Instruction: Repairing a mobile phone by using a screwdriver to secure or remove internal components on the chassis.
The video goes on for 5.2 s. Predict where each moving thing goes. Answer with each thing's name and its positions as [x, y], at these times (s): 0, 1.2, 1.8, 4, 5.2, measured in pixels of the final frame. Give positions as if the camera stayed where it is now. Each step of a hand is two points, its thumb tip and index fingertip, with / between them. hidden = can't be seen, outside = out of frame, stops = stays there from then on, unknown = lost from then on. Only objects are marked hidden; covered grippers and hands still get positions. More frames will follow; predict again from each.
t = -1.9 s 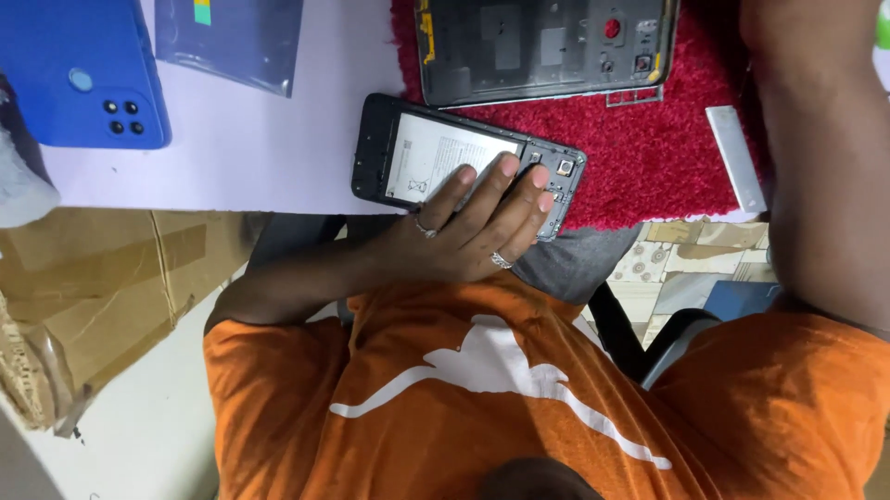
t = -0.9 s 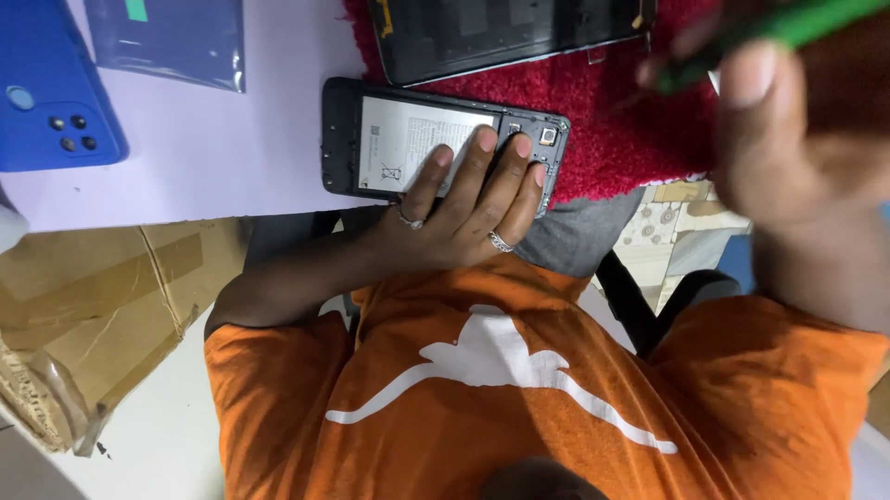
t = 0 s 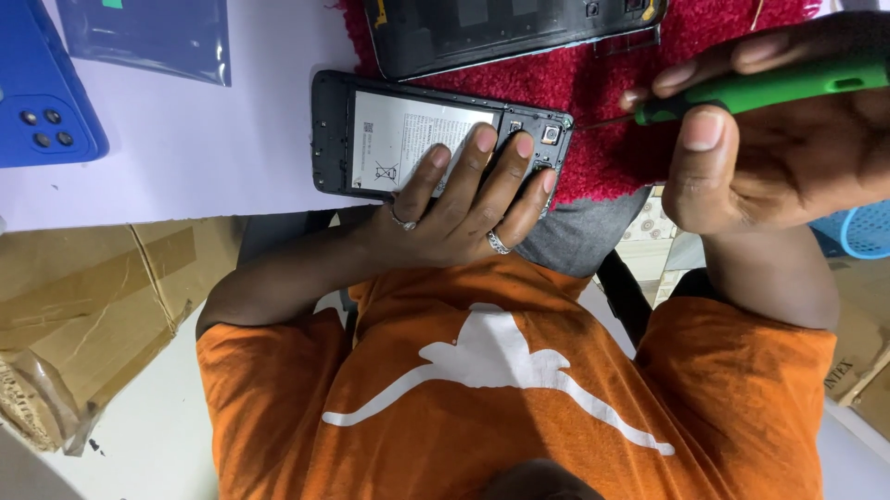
green and black screwdriver: [772, 85] [692, 139] [703, 135] outside [694, 59]
left hand: [544, 178]/[549, 171] [526, 182]/[523, 186] [531, 174]/[526, 188] [536, 148]/[525, 180] [532, 186]/[525, 181]
right hand: [716, 105]/[886, 91] [636, 167]/[668, 143] [615, 157]/[645, 96] [732, 4]/outside [624, 77]/[821, 38]

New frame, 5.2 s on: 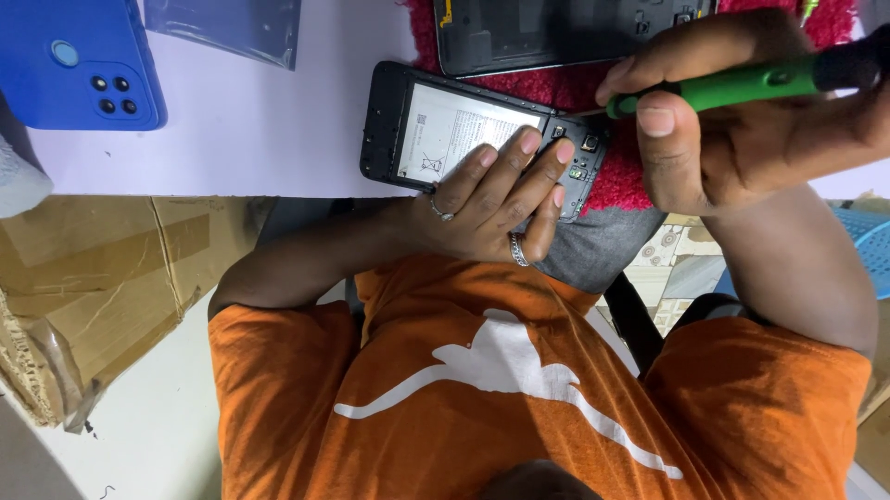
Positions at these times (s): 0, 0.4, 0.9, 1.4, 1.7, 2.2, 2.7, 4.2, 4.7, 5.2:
green and black screwdriver: [737, 85] [641, 188] [672, 81] [637, 97] [664, 91] [702, 82] [653, 99] hidden [760, 19] [777, 192]
left hand: [561, 195]/[556, 190] [558, 203]/[555, 193] [535, 192]/[552, 196] [544, 183]/[553, 195] [559, 186]/[548, 195] [557, 186]/[549, 196] [549, 187]/[566, 191] [548, 176]/[562, 188] [552, 261]/[542, 218] [554, 221]/[528, 200]
right hand: [662, 99]/[862, 70] [670, 194]/[606, 160] [588, 117]/[691, 80] [549, 132]/[595, 51] [576, 119]/[606, 32] [589, 113]/[717, 41] [602, 121]/[686, 10] unknown

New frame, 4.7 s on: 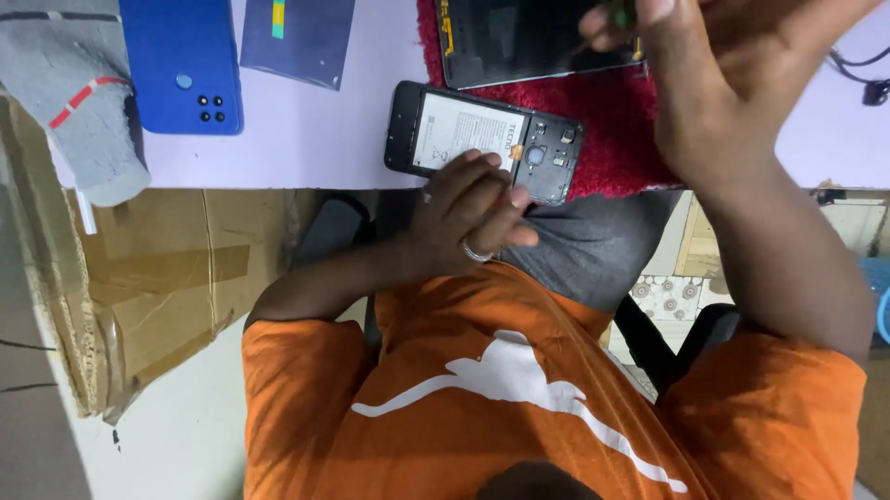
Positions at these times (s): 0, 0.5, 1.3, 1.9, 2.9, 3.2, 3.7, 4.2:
green and black screwdriver: [623, 14] [683, 143] [671, 146] [671, 149] [626, 159] [625, 159] [582, 188] [553, 210]
left hand: [538, 241]/[522, 195] [533, 199]/[510, 180] [511, 182]/[508, 179] [514, 181]/[510, 178] [531, 207]/[514, 179] [500, 170]/[515, 177] [513, 178]/[514, 176] [513, 175]/[512, 170]
right hand: [652, 5]/outside [632, 150]/[814, 140] [605, 148]/[789, 130] [604, 151]/[785, 138] [574, 162]/[707, 135] [570, 166]/[701, 134] [561, 211]/[642, 160] [551, 224]/[574, 211]

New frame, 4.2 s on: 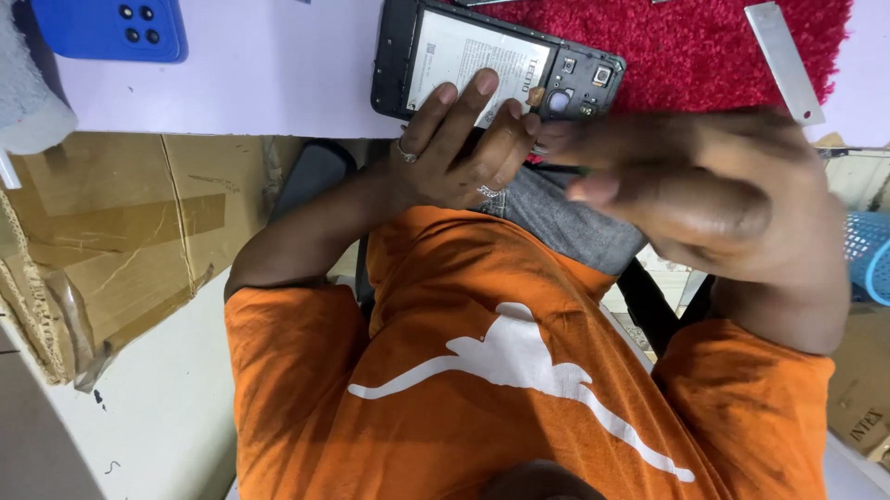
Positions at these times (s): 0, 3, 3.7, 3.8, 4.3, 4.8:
green and black screwdriver: [581, 169] hidden [741, 140] [741, 140] [720, 184] [781, 160]
left hand: [527, 121]/[527, 114] [541, 205]/[509, 115] [534, 154]/[530, 148] [534, 154]/[531, 148] [535, 147]/[530, 150] [571, 198]/[568, 146]

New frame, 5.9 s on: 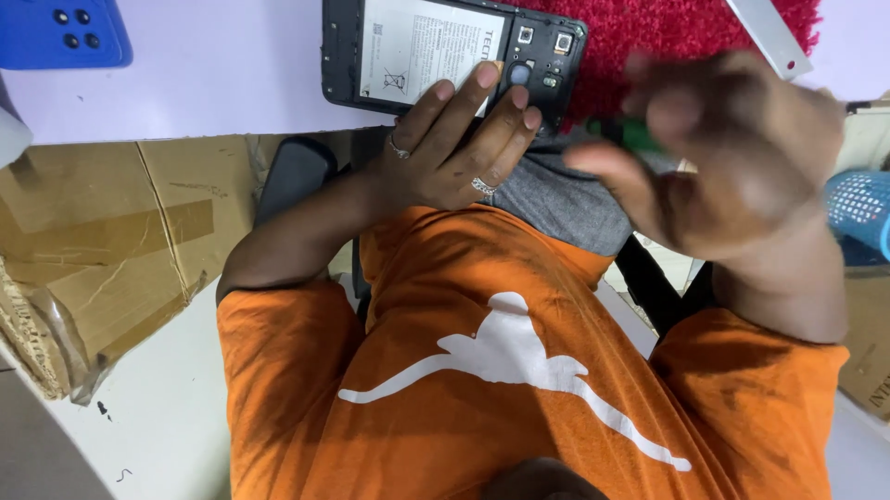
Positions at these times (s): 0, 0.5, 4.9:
green and black screwdriver: [640, 135] [666, 104] hidden
right hand: [576, 157]/[659, 114] [565, 143]/[611, 89] unknown

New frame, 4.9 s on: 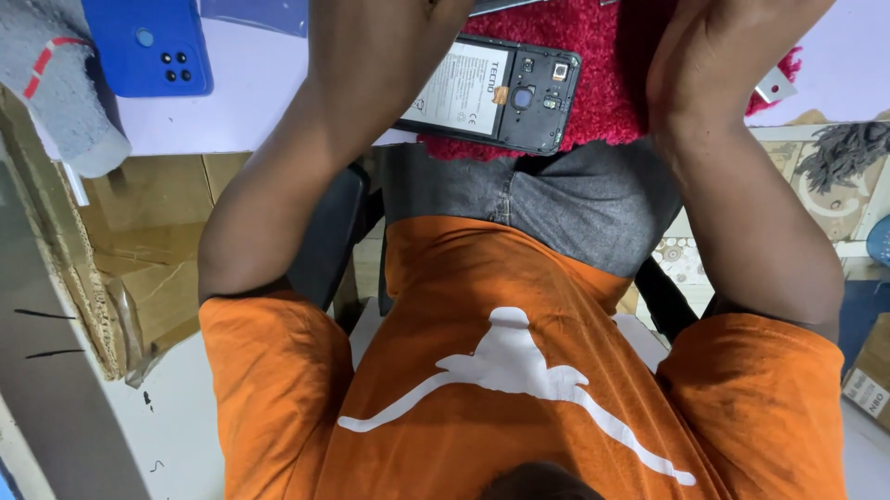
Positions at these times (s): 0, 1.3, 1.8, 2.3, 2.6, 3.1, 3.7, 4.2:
green and black screwdriver: hidden [613, 8] [592, 25] [633, 61] [673, 78] [645, 108] hidden hidden

